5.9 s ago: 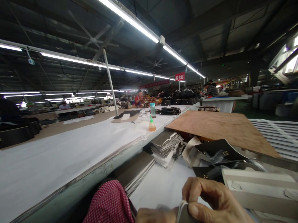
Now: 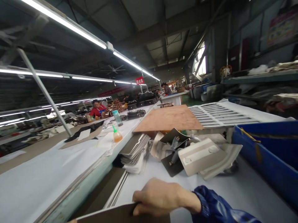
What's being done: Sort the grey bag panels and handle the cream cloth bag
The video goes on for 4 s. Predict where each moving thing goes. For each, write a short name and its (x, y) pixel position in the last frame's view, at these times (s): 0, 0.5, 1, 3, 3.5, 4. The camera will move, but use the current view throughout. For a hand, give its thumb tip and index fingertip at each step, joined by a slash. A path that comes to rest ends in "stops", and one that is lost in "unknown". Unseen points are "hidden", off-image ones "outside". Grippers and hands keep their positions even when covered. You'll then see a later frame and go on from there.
grey bag panel: (122, 216) (214, 104) hidden hidden hidden hidden
right hand: (135, 221)/(138, 207) (211, 114)/(208, 123) (162, 144)/(163, 151) (138, 156)/(140, 151) (143, 155)/(146, 152) (143, 138)/(144, 138)

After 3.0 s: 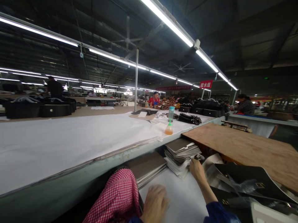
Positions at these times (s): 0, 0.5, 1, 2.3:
cream cloth bag: (195, 160) (197, 160) (198, 157) (170, 199)
left hand: (166, 200)/(168, 196) (165, 200)/(168, 193) (165, 198)/(168, 191) (147, 174)/(151, 173)
right hand: (185, 160)/(188, 157) (189, 164)/(193, 163) (202, 148)/(202, 149) (191, 154)/(184, 152)

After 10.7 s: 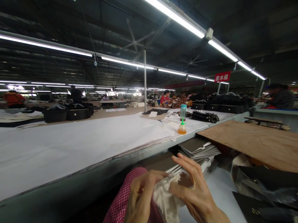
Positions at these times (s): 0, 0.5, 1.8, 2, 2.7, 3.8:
cream cloth bag: (167, 197) (173, 202) (162, 180) (168, 202) (163, 199) (163, 188)
right hand: (175, 182)/(166, 185) (176, 182)/(168, 190) (192, 222)/(180, 219) (177, 211)/(170, 204) (173, 197)/(167, 201) (200, 160)/(175, 151)

